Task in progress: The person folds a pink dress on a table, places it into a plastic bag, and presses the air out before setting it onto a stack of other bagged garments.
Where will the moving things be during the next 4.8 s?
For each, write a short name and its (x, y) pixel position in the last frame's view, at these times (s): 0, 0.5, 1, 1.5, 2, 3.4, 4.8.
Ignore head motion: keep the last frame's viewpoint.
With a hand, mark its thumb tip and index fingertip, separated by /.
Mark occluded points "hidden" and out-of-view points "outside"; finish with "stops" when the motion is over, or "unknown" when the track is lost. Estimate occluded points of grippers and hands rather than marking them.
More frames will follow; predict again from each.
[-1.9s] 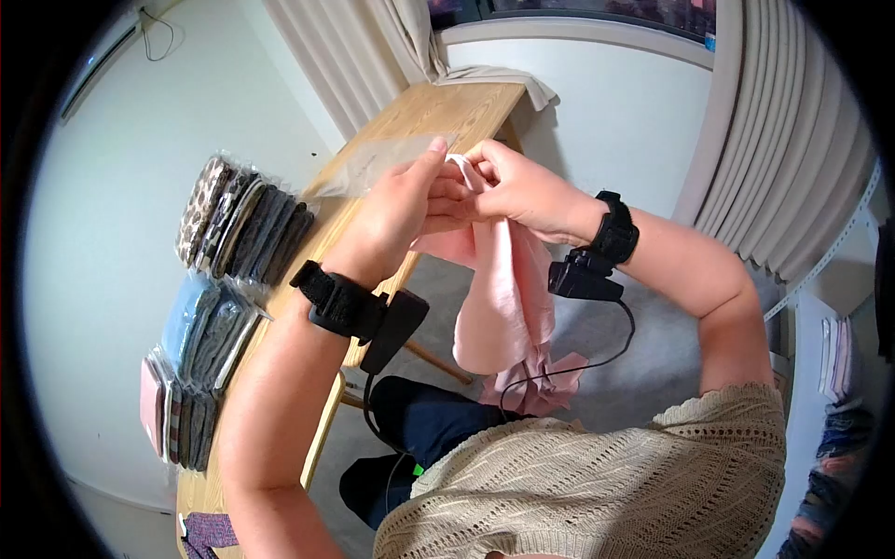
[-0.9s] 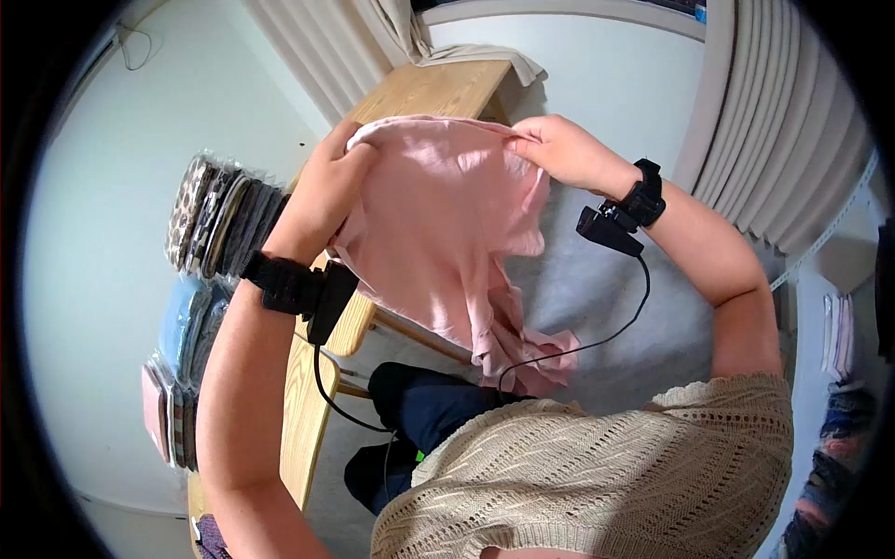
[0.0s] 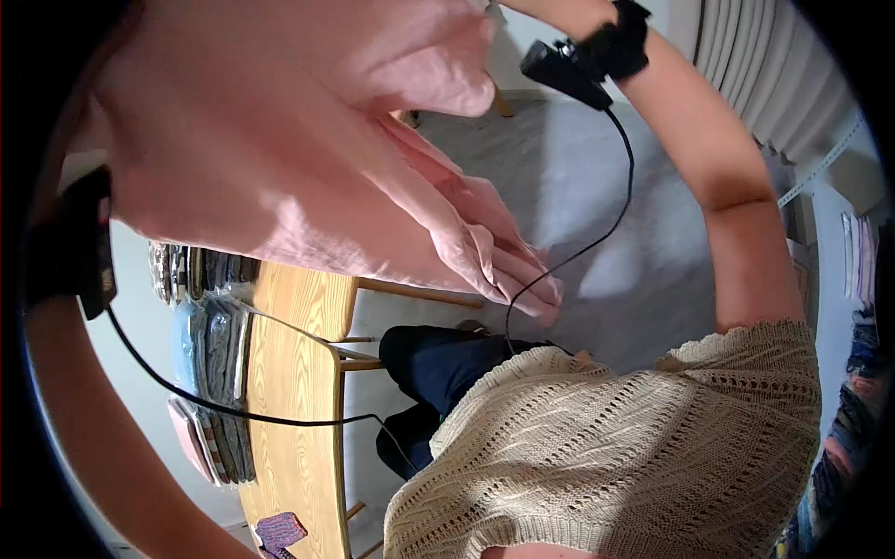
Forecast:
pink dress with waist ties: (315, 168) (299, 158) (315, 194) (285, 227) (299, 250) (315, 246) (355, 271)
right hand: outside (462, 239)/(469, 223) (473, 228)/(479, 234) (447, 261)/(428, 243) (442, 253)/(444, 250) (516, 290)/(513, 284) (567, 275)/(570, 269)

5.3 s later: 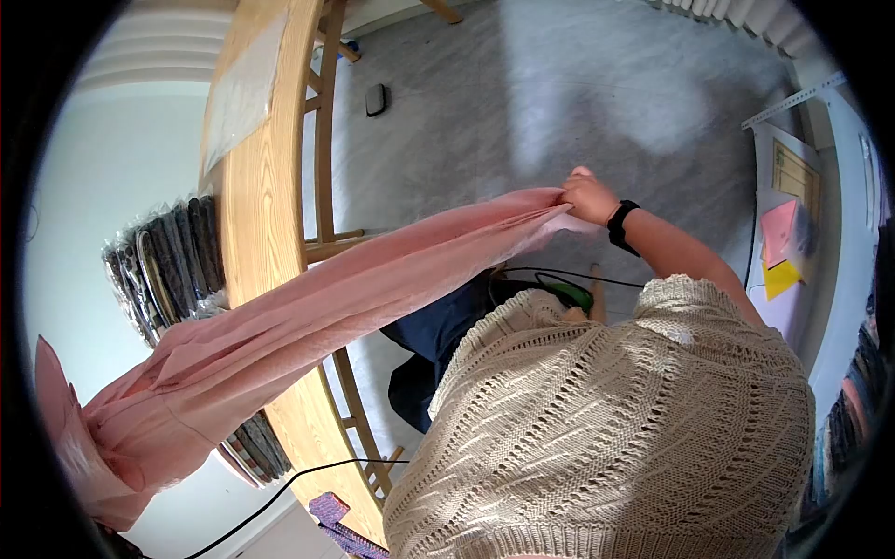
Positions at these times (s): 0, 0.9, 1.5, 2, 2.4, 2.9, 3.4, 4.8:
pink dress with waist ties: (301, 321) (325, 313) (329, 304) (338, 301) (324, 316) (290, 488) (322, 510) (390, 385)
right hand: (564, 203)/(563, 202) (598, 200)/(596, 197) (599, 203)/(600, 198) (595, 194)/(600, 191) (598, 131)/(602, 129) outside unknown

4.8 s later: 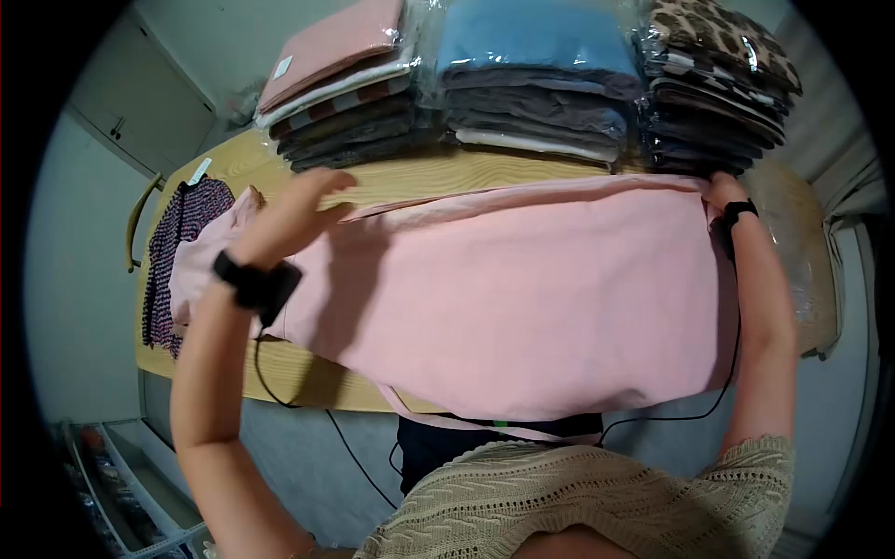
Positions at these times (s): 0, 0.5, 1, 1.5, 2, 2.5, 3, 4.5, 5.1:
pink dress with waist ties: (482, 293) (539, 291) (546, 298) (544, 303) (541, 308) (483, 296) (481, 326) (485, 303) (463, 309)
left hand: (346, 202)/(351, 176) (446, 183)/(454, 182) (396, 202)/(376, 207) (556, 270)/(567, 236) (628, 289)/(670, 288) (397, 354)/(389, 336) (448, 433)/(457, 425) (354, 191)/(353, 192) (322, 234)/(310, 243)

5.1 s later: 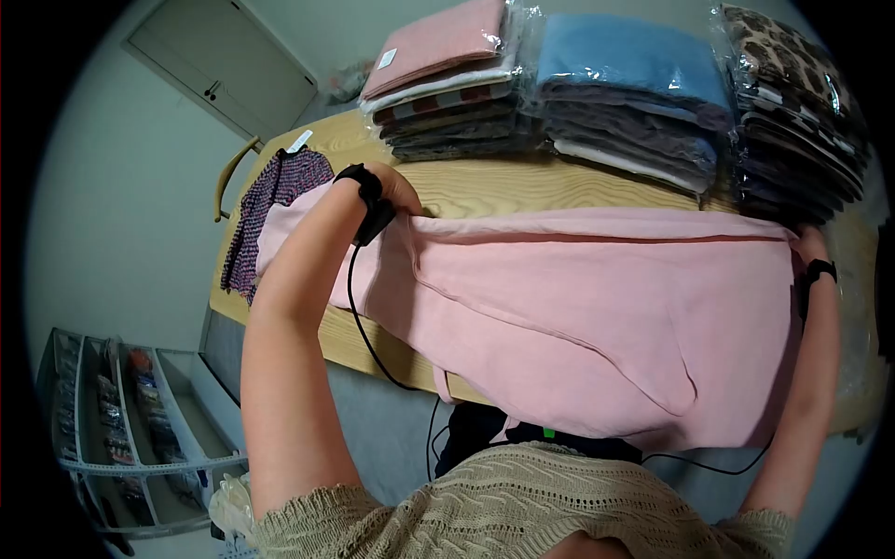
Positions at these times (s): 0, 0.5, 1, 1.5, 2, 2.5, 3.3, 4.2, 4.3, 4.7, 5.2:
pink dress with waist ties: (538, 314) (540, 314) (537, 312) (536, 311) (537, 312) (537, 308) (538, 308) (543, 316) (543, 317) (548, 309) (597, 314)
left hand: (417, 220)/(404, 226) (407, 220)/(395, 221) (408, 219)/(407, 212) (409, 210)/(417, 202) (381, 152)/(393, 145) (376, 170)/(383, 156) (278, 84)/(271, 88) outside (595, 300)/(656, 292) (355, 231)/(347, 205) (350, 263)/(328, 216)

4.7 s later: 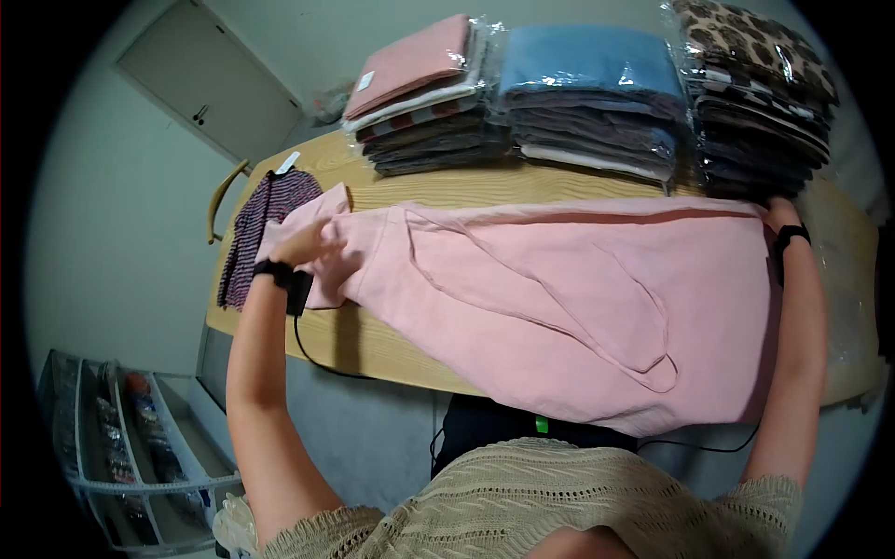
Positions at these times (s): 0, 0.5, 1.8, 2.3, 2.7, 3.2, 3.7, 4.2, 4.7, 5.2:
pink dress with waist ties: (524, 300) (573, 302) (614, 308) (551, 304) (531, 303) (549, 298) (591, 296) (595, 309) (595, 313) (605, 333)
left hand: (343, 240)/(335, 217) (340, 273)/(318, 230) (545, 286)/(561, 219) (418, 271)/(423, 238) (398, 326)/(389, 285) (396, 323)/(390, 284) (390, 313)/(388, 278) (390, 313)/(389, 277) (384, 318)/(378, 283) (386, 320)/(378, 285)
right hand: (758, 201)/(765, 196) (771, 211)/(776, 202) (796, 302)/(807, 287) (704, 417)/(709, 394) (672, 368)/(664, 362) (769, 313)/(768, 301) (782, 419)/(797, 410) (697, 414)/(698, 400) (703, 444)/(697, 436) (801, 455)/(789, 441)

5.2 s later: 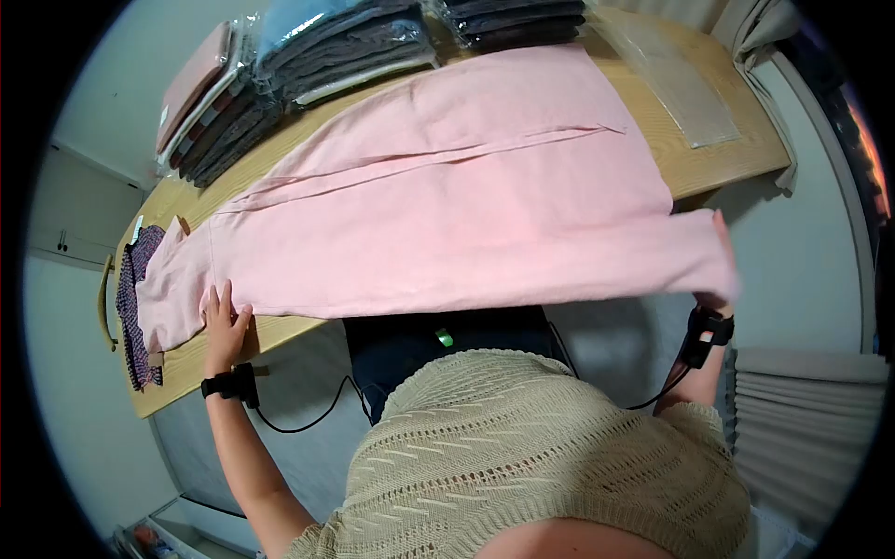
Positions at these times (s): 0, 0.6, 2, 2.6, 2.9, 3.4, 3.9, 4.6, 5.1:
pink dress with waist ties: (420, 203) (375, 179) (424, 170) (417, 172) (385, 181) (390, 176) (425, 169) (422, 173) (403, 166)
left hand: (245, 305)/(227, 278) (236, 303)/(228, 282) (229, 299)/(229, 303) (237, 304)/(232, 300) (232, 297)/(228, 298) (232, 291)/(232, 295) (233, 292)/(231, 295) (235, 291)/(230, 295) (246, 172)/(243, 156)
right hand: (718, 215)/(691, 208) (627, 113)/(617, 116) (658, 164)/(666, 167) (596, 102)/(580, 78) (603, 94)/(602, 95) (612, 101)/(611, 95) (617, 109)/(622, 114) (610, 95)/(611, 94) (570, 40)/(558, 27)

